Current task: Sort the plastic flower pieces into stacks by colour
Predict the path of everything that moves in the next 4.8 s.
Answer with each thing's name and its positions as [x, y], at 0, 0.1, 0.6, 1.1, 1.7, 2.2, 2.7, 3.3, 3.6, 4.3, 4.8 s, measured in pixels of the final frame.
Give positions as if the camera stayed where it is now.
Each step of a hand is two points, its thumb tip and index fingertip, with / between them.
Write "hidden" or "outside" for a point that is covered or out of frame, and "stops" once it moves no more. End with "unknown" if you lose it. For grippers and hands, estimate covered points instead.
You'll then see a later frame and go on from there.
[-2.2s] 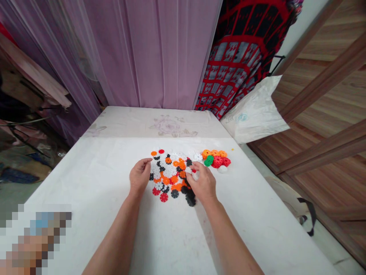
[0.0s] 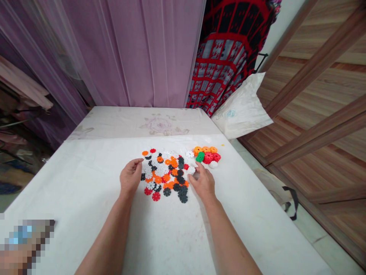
stack of white flower pieces: [192, 170] [193, 170] [204, 171] [221, 169] [220, 164] stops
left hand: [141, 163]/[142, 161] [140, 163]/[142, 161] [140, 163]/[142, 160] [140, 163]/[141, 160] [141, 163]/[141, 161] [141, 164]/[141, 160] [141, 164]/[141, 160] [141, 164]/[141, 161] [141, 163]/[141, 160] [143, 165]/[145, 161] [153, 175]/[157, 168]
right hand: [191, 175]/[194, 164] [192, 175]/[196, 164] [203, 175]/[209, 165] [220, 173]/[226, 164] [218, 168]/[223, 159] [218, 168]/[223, 158] [225, 175]/[220, 172] [223, 173]/[217, 169] [223, 174]/[218, 171] [202, 178]/[196, 177] [202, 178]/[196, 177]

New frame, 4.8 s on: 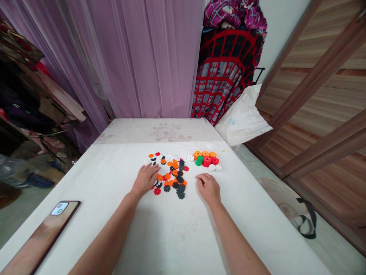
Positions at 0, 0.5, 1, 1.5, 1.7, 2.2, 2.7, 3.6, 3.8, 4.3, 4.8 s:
left hand: [156, 173]/[160, 169] [159, 180]/[160, 173] [162, 178]/[162, 173] [170, 171]/[169, 167] [148, 165]/[146, 162] [159, 174]/[159, 171] [146, 160]/[145, 157] [186, 179]/[186, 174] [190, 177]/[190, 170] [151, 174]/[153, 172] [157, 178]/[158, 172]
right hand: [200, 180]/[196, 179] [200, 179]/[195, 179] [202, 178]/[197, 177] [203, 177]/[199, 175] [183, 186]/[180, 177] [162, 180]/[165, 165] [156, 198]/[155, 184] [201, 167]/[199, 166] [202, 167]/[199, 166] [200, 168]/[198, 168] [199, 169]/[197, 168]

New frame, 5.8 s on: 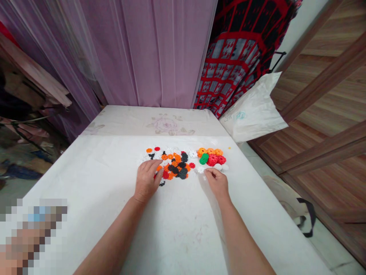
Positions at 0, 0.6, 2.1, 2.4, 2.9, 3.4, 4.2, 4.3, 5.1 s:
small stack of white flower pieces: [201, 170] [195, 172] [192, 173] [192, 174] [193, 174] [176, 180] [194, 172] stops
left hand: [161, 169]/[163, 162] [155, 168]/[158, 161] [158, 182]/[161, 177] [159, 183]/[162, 177] [163, 169]/[164, 171] [175, 177]/[169, 186] [148, 164]/[148, 165] [146, 164]/[146, 164] [144, 163]/[146, 164]
right hand: [205, 171]/[203, 173] [199, 175]/[198, 172] [198, 173]/[195, 172] [198, 173]/[195, 173] [198, 173]/[195, 173] [177, 183]/[175, 172] [196, 176]/[195, 170] stops

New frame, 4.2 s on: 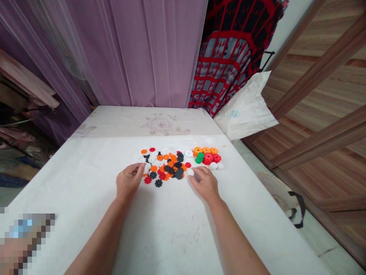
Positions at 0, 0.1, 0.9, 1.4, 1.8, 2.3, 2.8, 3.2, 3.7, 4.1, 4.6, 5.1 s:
small stack of white flower pieces: [190, 172] [190, 172] [189, 173] [189, 172] hidden hidden hidden hidden hidden [163, 165] stops
pile of mixed-colour plastic flower pieces: [164, 165] [164, 165] [164, 165] [164, 165] [161, 165] [157, 165] [155, 167] stops
left hand: [143, 165]/[144, 166] [141, 165]/[142, 166] [139, 164]/[141, 166] [140, 164]/[142, 166] [139, 164]/[142, 165] [140, 164]/[144, 167] [141, 164]/[144, 167] [141, 164]/[144, 166] [140, 164]/[144, 167] [140, 164]/[144, 166] [141, 164]/[144, 167] [137, 167]/[136, 160]
right hand: [192, 175]/[191, 170] [191, 175]/[191, 170] [190, 176]/[190, 170] [191, 175]/[190, 170] [171, 173]/[168, 167] [162, 180]/[158, 176] [163, 175]/[161, 174] [160, 167]/[162, 166] [158, 167]/[162, 165] [162, 166]/[163, 163] stops

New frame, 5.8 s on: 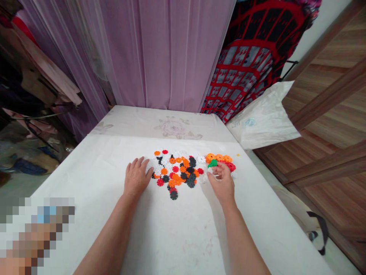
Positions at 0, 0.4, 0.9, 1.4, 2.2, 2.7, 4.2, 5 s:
small stack of white flower pieces: [210, 172] [206, 178] stops
pile of mixed-colour plastic flower pieces: [174, 170] [174, 170] [174, 170] [174, 170] [182, 172] [183, 172] [185, 177] [184, 178]
left hand: [151, 168]/[149, 160] [151, 167]/[149, 160] [151, 167]/[149, 160] [151, 167]/[149, 160] [174, 171]/[171, 159] [176, 159]/[176, 153] [190, 174]/[192, 163] [195, 175]/[193, 166]
right hand: [208, 172]/[215, 163] [204, 181]/[209, 166] [203, 182]/[206, 166] [202, 181]/[205, 168] [204, 178]/[204, 169] [205, 176]/[204, 170] stops

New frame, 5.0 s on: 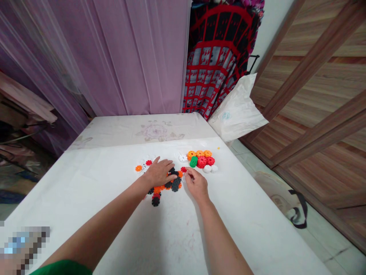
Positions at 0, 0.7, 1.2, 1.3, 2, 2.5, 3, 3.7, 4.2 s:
left hand: [177, 175]/[175, 166] [181, 187]/[181, 172] [179, 177]/[182, 171] [181, 175]/[186, 170] [179, 165]/[179, 161] [162, 164]/[164, 158] [123, 169]/[124, 163] [131, 169]/[133, 163] [133, 170]/[135, 164]
right hand: [187, 173]/[184, 169] [186, 180]/[184, 169] [186, 182]/[182, 169] [188, 182]/[184, 170] [192, 181]/[188, 170] [191, 181]/[188, 170] [192, 182]/[191, 172] [176, 183]/[173, 178] [149, 192]/[146, 188]

